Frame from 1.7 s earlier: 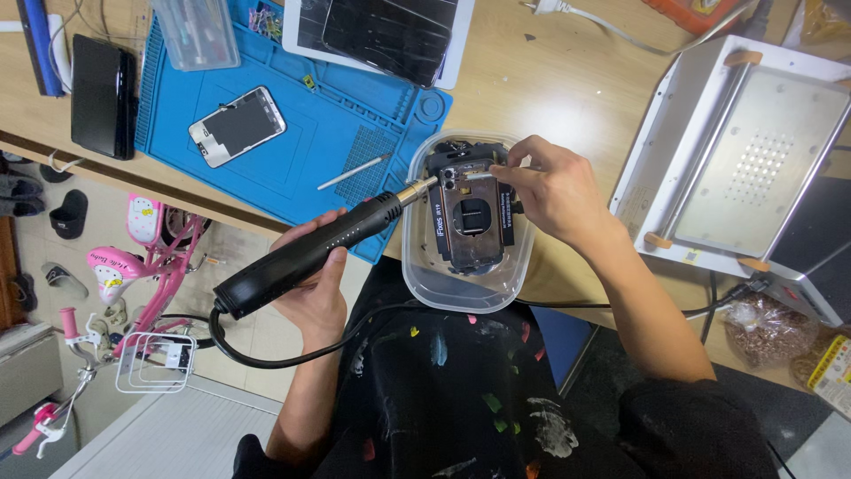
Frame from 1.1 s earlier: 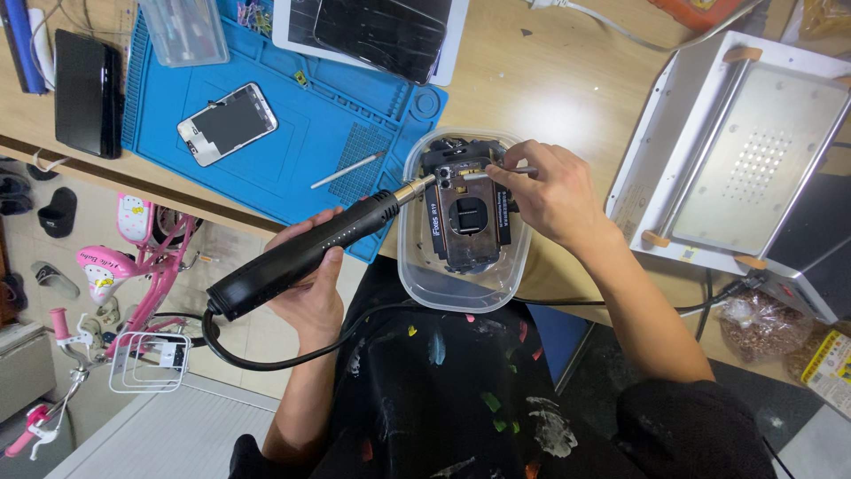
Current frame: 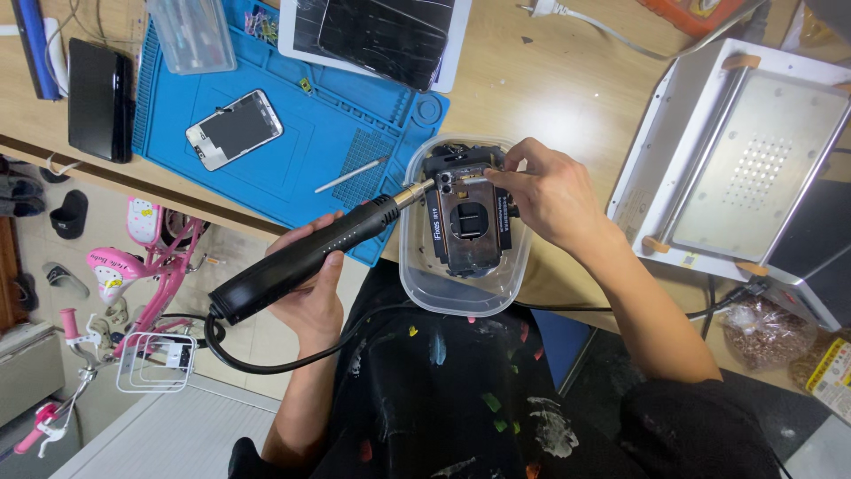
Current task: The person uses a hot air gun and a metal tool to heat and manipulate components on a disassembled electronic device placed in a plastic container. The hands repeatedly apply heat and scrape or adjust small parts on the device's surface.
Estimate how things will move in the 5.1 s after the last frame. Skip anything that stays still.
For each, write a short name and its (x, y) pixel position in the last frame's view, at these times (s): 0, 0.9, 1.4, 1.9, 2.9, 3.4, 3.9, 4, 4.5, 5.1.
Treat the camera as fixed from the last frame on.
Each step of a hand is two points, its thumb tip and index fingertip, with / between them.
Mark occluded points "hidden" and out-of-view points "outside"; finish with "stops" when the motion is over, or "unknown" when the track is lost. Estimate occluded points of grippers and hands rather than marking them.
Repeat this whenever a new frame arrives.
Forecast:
black hot air gun: (314, 254) (315, 251) (307, 258) (295, 258) (306, 252) (294, 258) (293, 259) (294, 261) stops
thin metal scraping tool: (489, 177) (490, 191) (492, 178) (478, 178) (467, 171) (460, 164) (446, 163) (444, 162) (447, 164) (446, 155)
left hand: (341, 248)/(307, 227) (341, 246)/(309, 226) (339, 249)/(304, 229) (330, 252)/(294, 228) (337, 250)/(306, 225) (325, 250)/(289, 232) (325, 250)/(287, 234) (324, 250)/(285, 235) (317, 252)/(279, 240) (320, 255)/(284, 244)
right hand: (510, 184)/(487, 178) (502, 197)/(490, 189) (498, 183)/(494, 173) (487, 185)/(481, 175) (485, 180)/(462, 169) (478, 170)/(458, 164) (468, 171)/(447, 164) (465, 170)/(445, 161) (469, 169)/(444, 163) (466, 161)/(448, 155)

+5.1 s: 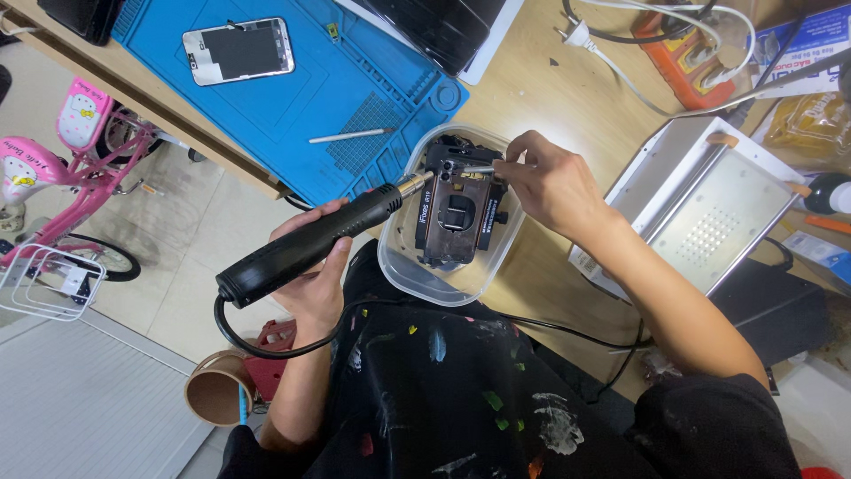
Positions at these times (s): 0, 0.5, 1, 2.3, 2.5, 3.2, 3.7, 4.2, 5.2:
black hot air gun: (318, 242) (320, 241) (320, 242) (322, 240) (323, 242) (323, 242) (321, 241) (322, 239) (337, 236)
thin metal scraping tool: (492, 169) (489, 172) (488, 174) (490, 173) (492, 178) (492, 175) (488, 174) (494, 168) (502, 197)
left hand: (348, 235)/(316, 215) (352, 236)/(319, 214) (350, 236)/(317, 213) (354, 236)/(320, 214) (354, 236)/(321, 214) (354, 236)/(321, 213) (354, 235)/(322, 213) (353, 234)/(321, 211) (369, 237)/(340, 209)
right hand: (509, 180)/(495, 170) (513, 182)/(493, 169) (510, 191)/(490, 173) (510, 186)/(491, 176) (498, 183)/(497, 177) (495, 182)/(497, 176) (494, 184)/(491, 177) (507, 177)/(496, 173) (504, 205)/(500, 199)

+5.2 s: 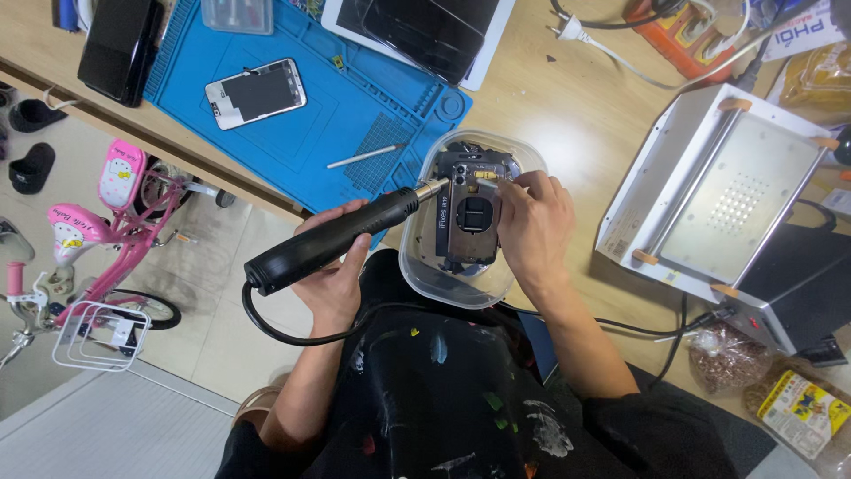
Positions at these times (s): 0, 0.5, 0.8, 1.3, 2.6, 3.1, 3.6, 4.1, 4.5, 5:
right hand: (503, 194)/(498, 188) (506, 202)/(500, 189) (505, 205)/(500, 192) (500, 208)/(495, 194) (514, 201)/(509, 195) (520, 203)/(505, 192) (520, 201)/(498, 187) (512, 204)/(496, 195) stops

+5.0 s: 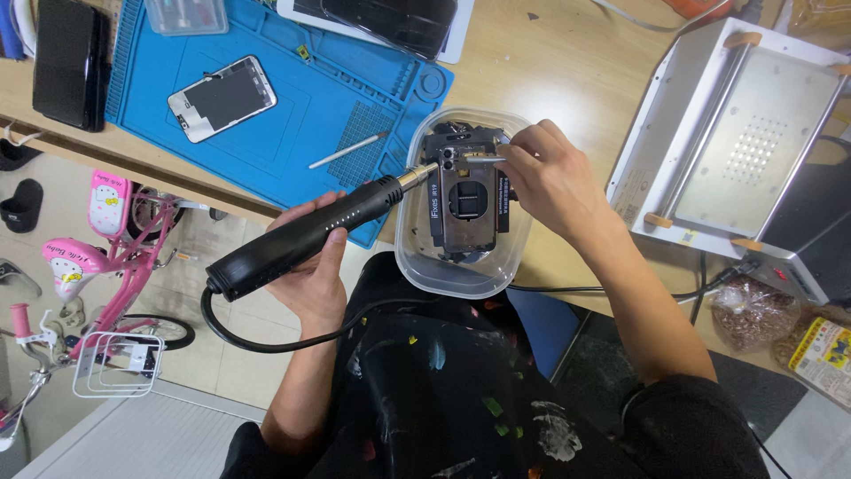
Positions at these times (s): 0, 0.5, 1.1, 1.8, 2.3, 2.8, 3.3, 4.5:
right hand: (506, 167)/(499, 155) (516, 165)/(495, 155) (508, 174)/(497, 167) (504, 156)/(494, 149) (515, 164)/(499, 158) (514, 165)/(498, 155) (520, 177)/(499, 157) (515, 182)/(517, 169)

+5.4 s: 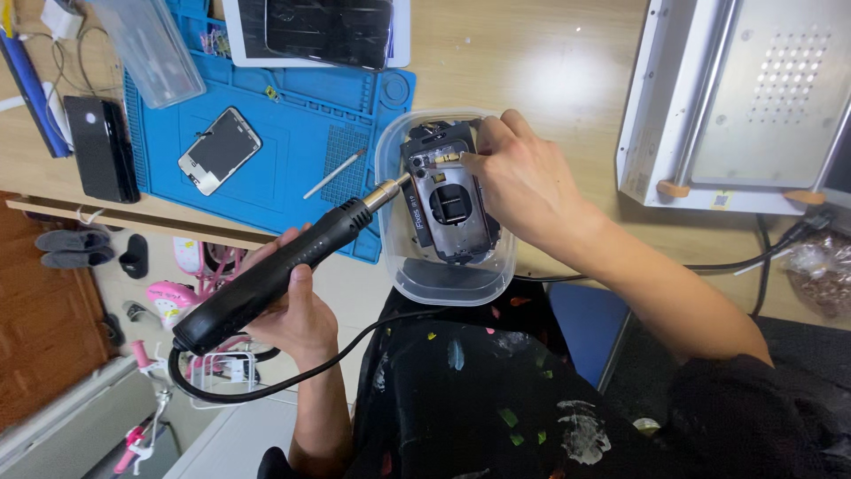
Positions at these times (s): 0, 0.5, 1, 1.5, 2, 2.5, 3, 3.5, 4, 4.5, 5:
right hand: (488, 176)/(469, 167) (485, 155)/(461, 154) (468, 152)/(468, 146) (476, 158)/(477, 159) (475, 160)/(478, 160) (473, 150)/(469, 151) (488, 166)/(474, 158) (477, 167)/(466, 159) (481, 167)/(466, 159) (474, 173)/(467, 162) (485, 169)/(468, 159)

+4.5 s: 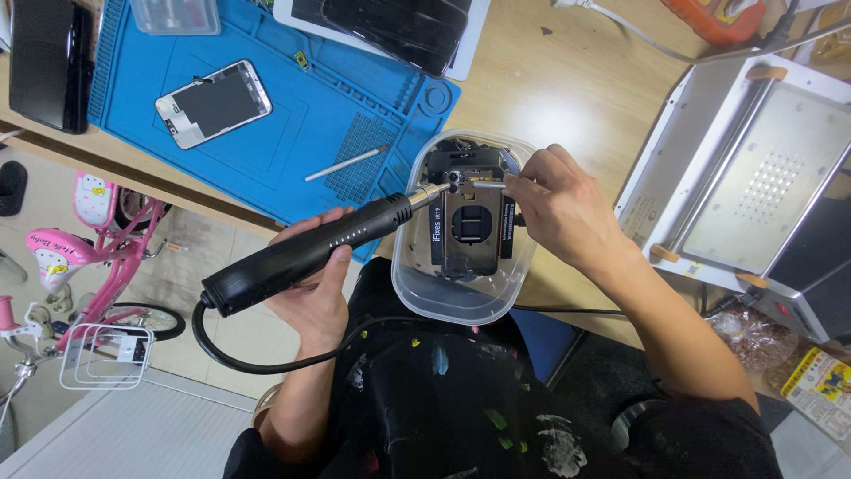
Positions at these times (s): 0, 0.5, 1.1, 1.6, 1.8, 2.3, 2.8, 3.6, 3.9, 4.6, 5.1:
black hot air gun: (316, 250) (316, 250) (316, 251) (306, 254) (305, 255) (309, 250) (307, 253) (310, 245) (328, 242) stops
thin metal scraping tool: (504, 185) (503, 184) (501, 185) (505, 183) (504, 183) (504, 182) (557, 192) (524, 262) (489, 269) stops
clear plastic container: (465, 229) (465, 229) (465, 229) (465, 229) (465, 229) (465, 229) (465, 229) (505, 228) (527, 235) stops
phone clamped in black repair fixture: (471, 218) (471, 218) (471, 218) (471, 218) (471, 218) (471, 218) (471, 218) (504, 219) (522, 231) stops
left hand: (349, 242)/(314, 217) (350, 243)/(315, 218) (351, 242)/(316, 218) (338, 244)/(302, 221) (334, 245)/(300, 222) (337, 243)/(303, 219) (336, 245)/(301, 223) (339, 243)/(306, 213) (358, 242)/(328, 208) (364, 247)/(335, 207) (363, 246)/(334, 204)
right hand: (512, 195)/(508, 184) (522, 194)/(509, 182) (518, 192)/(505, 183) (518, 190)/(510, 181) (520, 190)/(509, 179) (517, 191)/(507, 185) (552, 211)/(560, 203) (525, 272)/(535, 253) (486, 274)/(496, 265) stops

